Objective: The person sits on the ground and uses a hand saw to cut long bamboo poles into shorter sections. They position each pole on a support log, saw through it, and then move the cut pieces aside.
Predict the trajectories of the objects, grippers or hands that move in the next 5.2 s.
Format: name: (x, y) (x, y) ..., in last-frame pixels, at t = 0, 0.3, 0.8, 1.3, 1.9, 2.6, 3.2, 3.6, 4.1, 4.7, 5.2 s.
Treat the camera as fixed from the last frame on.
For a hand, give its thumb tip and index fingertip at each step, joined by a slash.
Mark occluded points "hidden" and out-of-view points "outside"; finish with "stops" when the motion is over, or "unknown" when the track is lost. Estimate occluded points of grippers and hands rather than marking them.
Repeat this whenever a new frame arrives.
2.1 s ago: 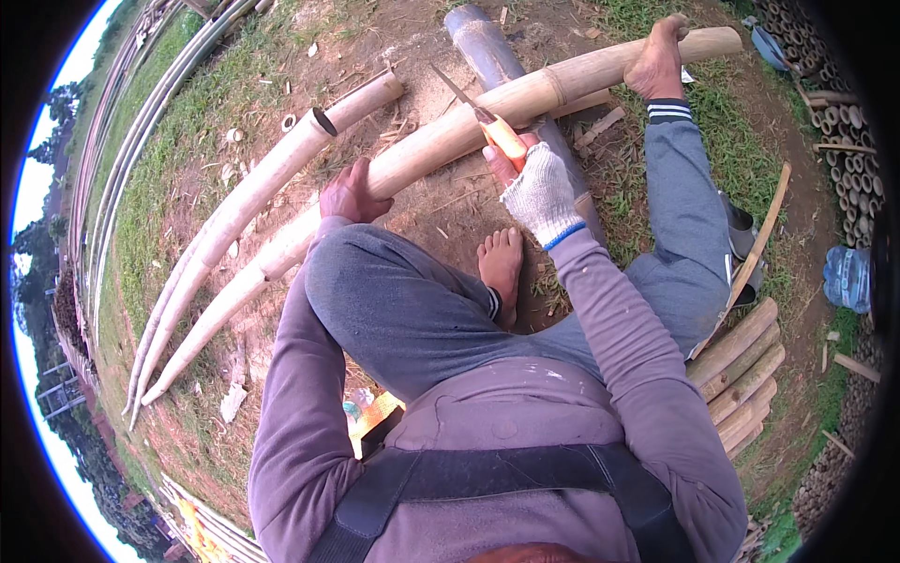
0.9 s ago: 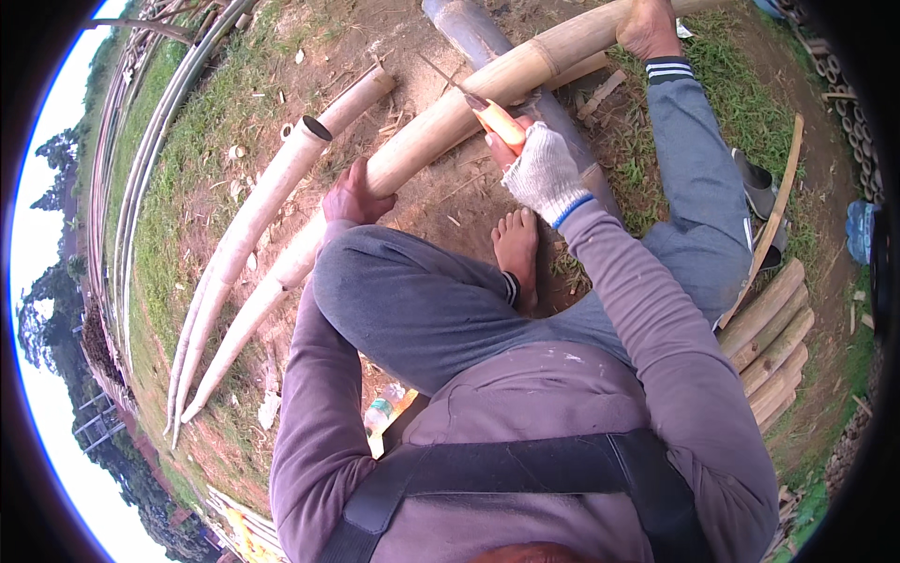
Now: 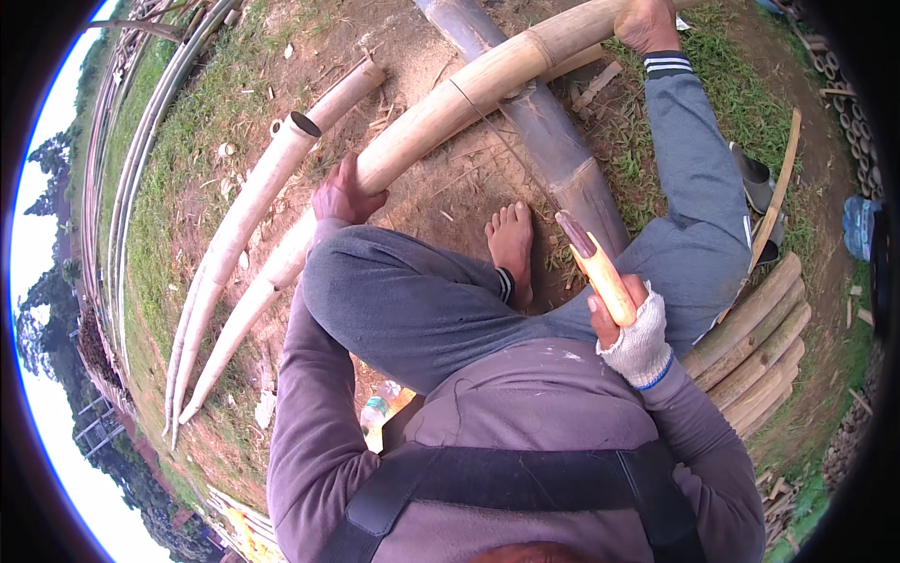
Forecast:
hand saw with orange handle: (570, 229) (478, 91) (473, 84) (483, 101) (478, 86) (484, 98) (526, 168) (787, 211) (726, 218) (711, 223) (711, 223)
long bamboo pole: (298, 245) (293, 242) (294, 243) (293, 246) (287, 248) (282, 251) (290, 254) (317, 286) (498, 188) stops
short bamboo section: (570, 34) (570, 34) (570, 34) (570, 34) (570, 34) (570, 34) (570, 34) (570, 34) (607, 29) (747, 150) (780, 393)
left hand: (383, 196)/(356, 159) (384, 188)/(357, 148) (386, 186)/(358, 146) (385, 188)/(358, 149) (377, 183)/(347, 137) (373, 182)/(342, 139) (378, 197)/(353, 159) (428, 198)/(401, 169) (478, 98)/(461, 47) (649, 174)/(616, 200) (617, 229)/(675, 183)
right hand: (582, 295)/(598, 281) (494, 131)/(517, 130) (477, 109)/(507, 110) (494, 143)/(521, 142) (494, 127)/(515, 126) (506, 144)/(531, 144) (546, 227)/(568, 223) (763, 318)/(771, 312) (717, 266)/(717, 267) (693, 92)/(660, 79) (740, 396)/(752, 405)

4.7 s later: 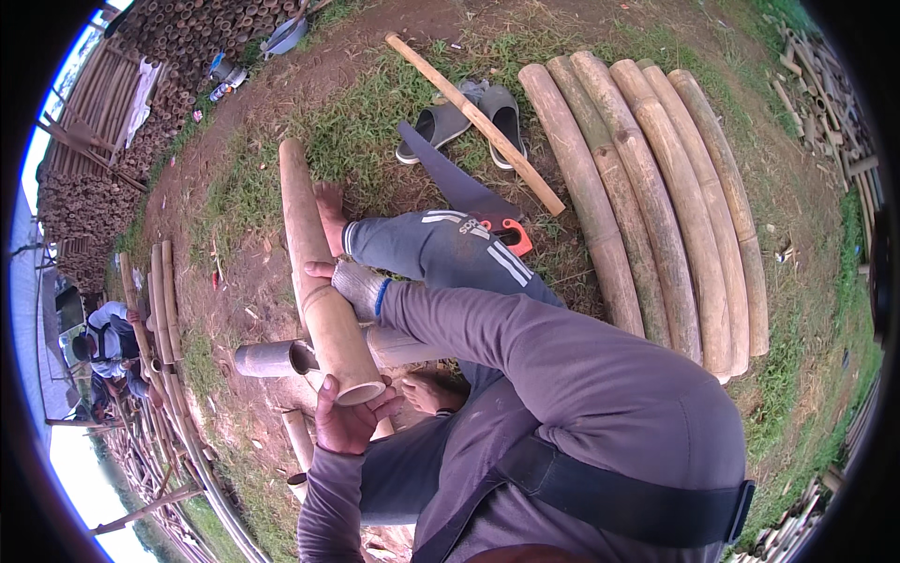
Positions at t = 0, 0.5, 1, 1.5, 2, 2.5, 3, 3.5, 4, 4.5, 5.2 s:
short bamboo section: (314, 267) (643, 150) (764, 199) (744, 193) stops
left hand: (322, 376)/(369, 363) (377, 381)/(348, 330) (335, 362)/(314, 325) (320, 366)/(299, 334) (319, 335)/(302, 306) (323, 336)/(303, 315) (325, 330)/(300, 305) (329, 340)/(312, 315) (336, 332)/(321, 313) (333, 340)/(315, 320) (332, 340)/(314, 321)
right hand: (305, 262)/(306, 272) (632, 199)/(660, 161) (747, 292)/(764, 275) (723, 243)/(739, 232) (660, 243)/(677, 230) (578, 260)/(586, 231) (444, 273)/(431, 220) (454, 256)/(457, 211) stops

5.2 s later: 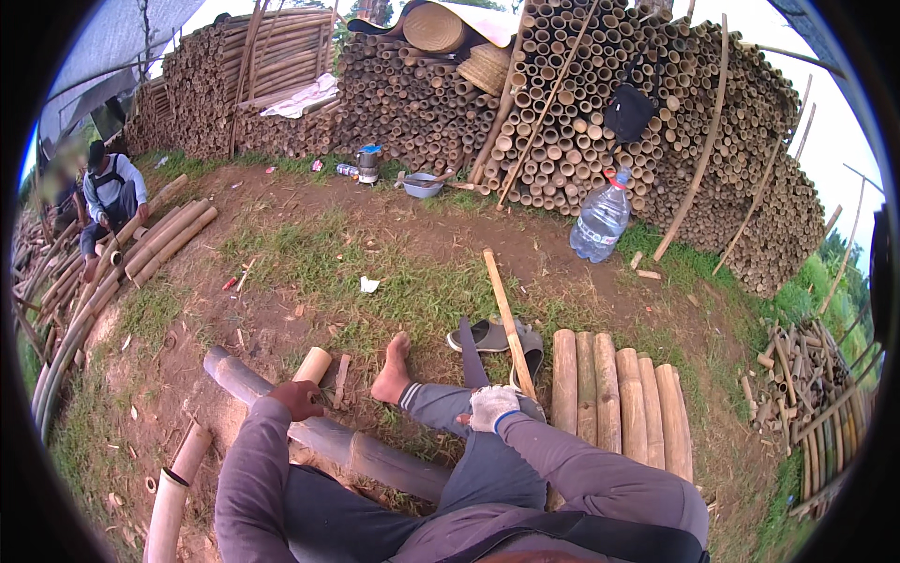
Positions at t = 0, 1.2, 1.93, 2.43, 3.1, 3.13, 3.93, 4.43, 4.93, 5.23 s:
long bamboo pole: (324, 484) (324, 484) outside outside (293, 448) (292, 450) (281, 450) (252, 500) (264, 430) (264, 430)
left hand: (324, 415)/(315, 391) (332, 411)/(324, 387) (295, 552)/(253, 529) (275, 561)/(244, 539) (315, 355)/(289, 328) (312, 362)/(285, 330) (287, 436)/(261, 408) (264, 484)/(237, 477) outside outside/(302, 552)
right hand: (460, 420)/(480, 398) (464, 420)/(488, 398) (473, 413)/(493, 390) (476, 415)/(487, 387) (288, 397)/(283, 403) (300, 379)/(294, 386) (469, 370)/(478, 363) (447, 377)/(454, 370) (449, 392)/(464, 383) (442, 395)/(460, 390)

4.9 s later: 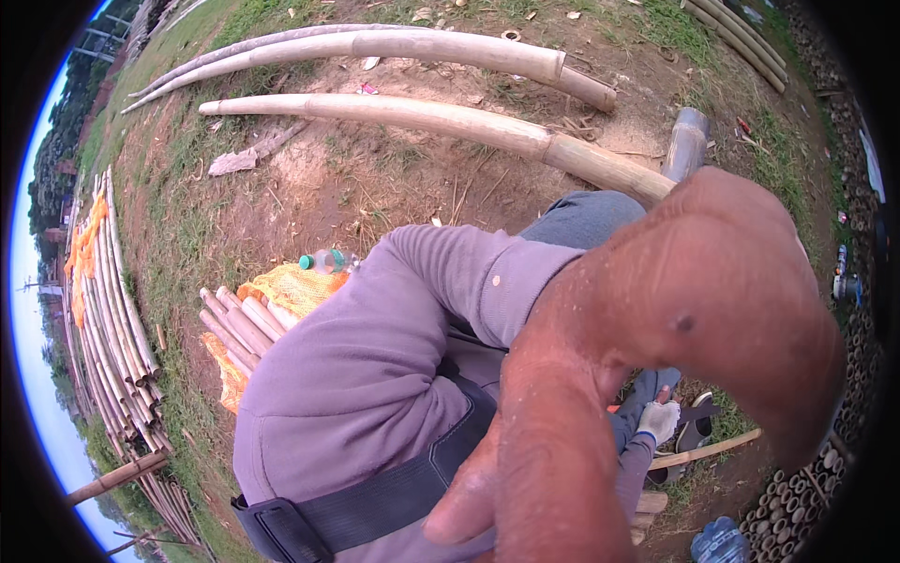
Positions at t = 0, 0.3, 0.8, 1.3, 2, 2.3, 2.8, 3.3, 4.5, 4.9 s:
hand saw with orange handle: (688, 422) (688, 422) (688, 422) (688, 422) (688, 422) (688, 422) (688, 422) (688, 422) (652, 459) (695, 455)
thin bamboo measuring stick: (706, 450) (706, 450) (706, 450) (706, 450) (685, 463) (715, 460) (792, 329) (809, 293) (771, 264) (762, 256)
left hand: (570, 508)/(777, 405) (594, 532)/(758, 472) (631, 538)/(761, 485) (704, 387)/(754, 262) (669, 267)/(672, 247) (680, 291)/(689, 259) (731, 335)/(741, 302) (755, 267)/(764, 241) (743, 247)/(746, 231) (741, 251)/(749, 233)
right hand: (662, 395)/(663, 409) (663, 390)/(661, 407) (662, 389)/(658, 404) (667, 389)/(669, 399) (637, 462)/(632, 470) (664, 478)/(661, 479) (775, 334)/(769, 322) (645, 465)/(641, 468) (614, 462)/(632, 469) (657, 505)/(661, 505)

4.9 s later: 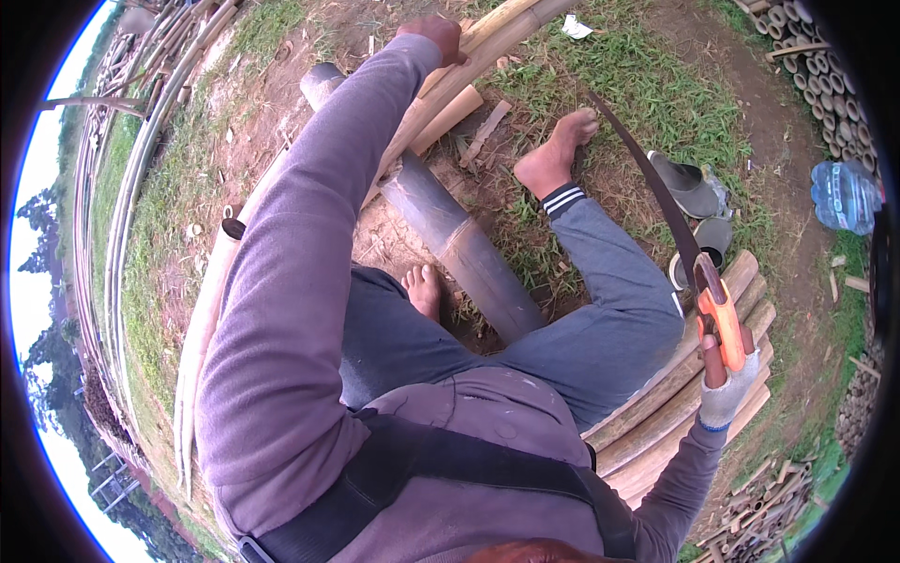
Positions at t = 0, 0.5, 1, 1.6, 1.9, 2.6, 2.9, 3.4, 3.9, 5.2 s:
hand saw with orange handle: (686, 242) (517, 196) (486, 169) (512, 197) (455, 134) (450, 137) (413, 145) (358, 220) (321, 247) (301, 250)
long bamboo pole: (419, 115) (419, 115) (419, 115) (419, 115) (419, 115) (419, 115) (348, 178) (325, 223) (316, 233) (293, 259)
thin bamboo measuring stick: (489, 24) (471, 38) (434, 77) (433, 78) (486, 94) (686, 201) (630, 198) stops
left hand: (465, 60)/(450, 40) (457, 62)/(441, 43) (460, 63)/(441, 44) (461, 62)/(441, 41) (465, 47)/(452, 31) (614, 213)/(627, 160) (359, 205)/(333, 167) (329, 254)/(310, 214) (317, 264)/(297, 227) (311, 271)/(288, 243)
right hand: (706, 338)/(715, 325) (546, 266)/(560, 248) (523, 234)/(535, 228) (541, 252)/(553, 250) (482, 192)/(500, 191) (486, 207)/(493, 178) (477, 179)/(492, 168) (438, 237)/(454, 220) (415, 247)/(428, 236) (396, 244)/(406, 208)

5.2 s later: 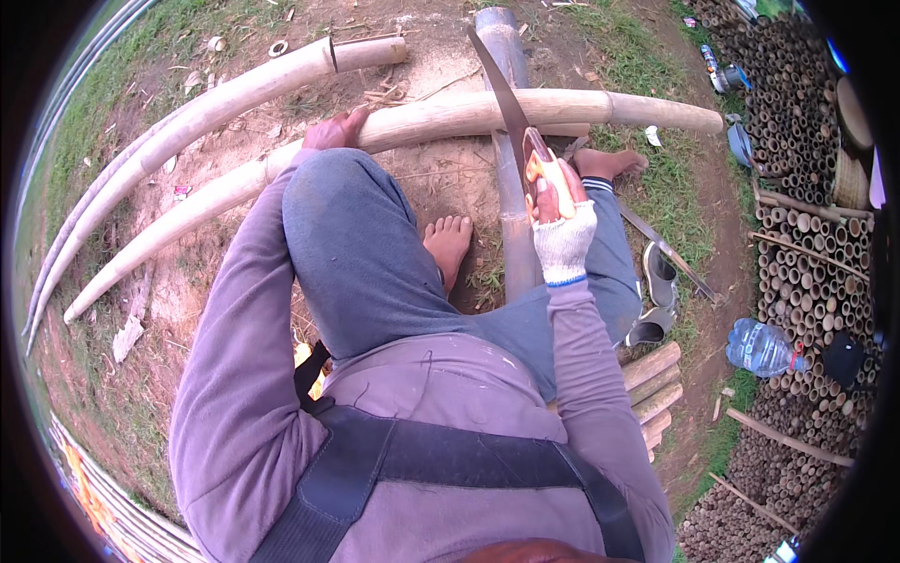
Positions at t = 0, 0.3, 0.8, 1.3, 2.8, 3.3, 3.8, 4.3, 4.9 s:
hand saw with orange handle: (522, 134) (532, 180) (537, 204) (521, 124) (523, 111) (523, 99) (533, 124) (545, 179) (534, 146)
right hand: (550, 193)/(566, 174) (550, 245)/(565, 222) (555, 274)/(570, 248) (532, 174)/(545, 166) (541, 146)/(550, 153) (541, 139)/(548, 147) (548, 184)/(554, 193) (559, 243)/(559, 252) (554, 212)/(556, 220)

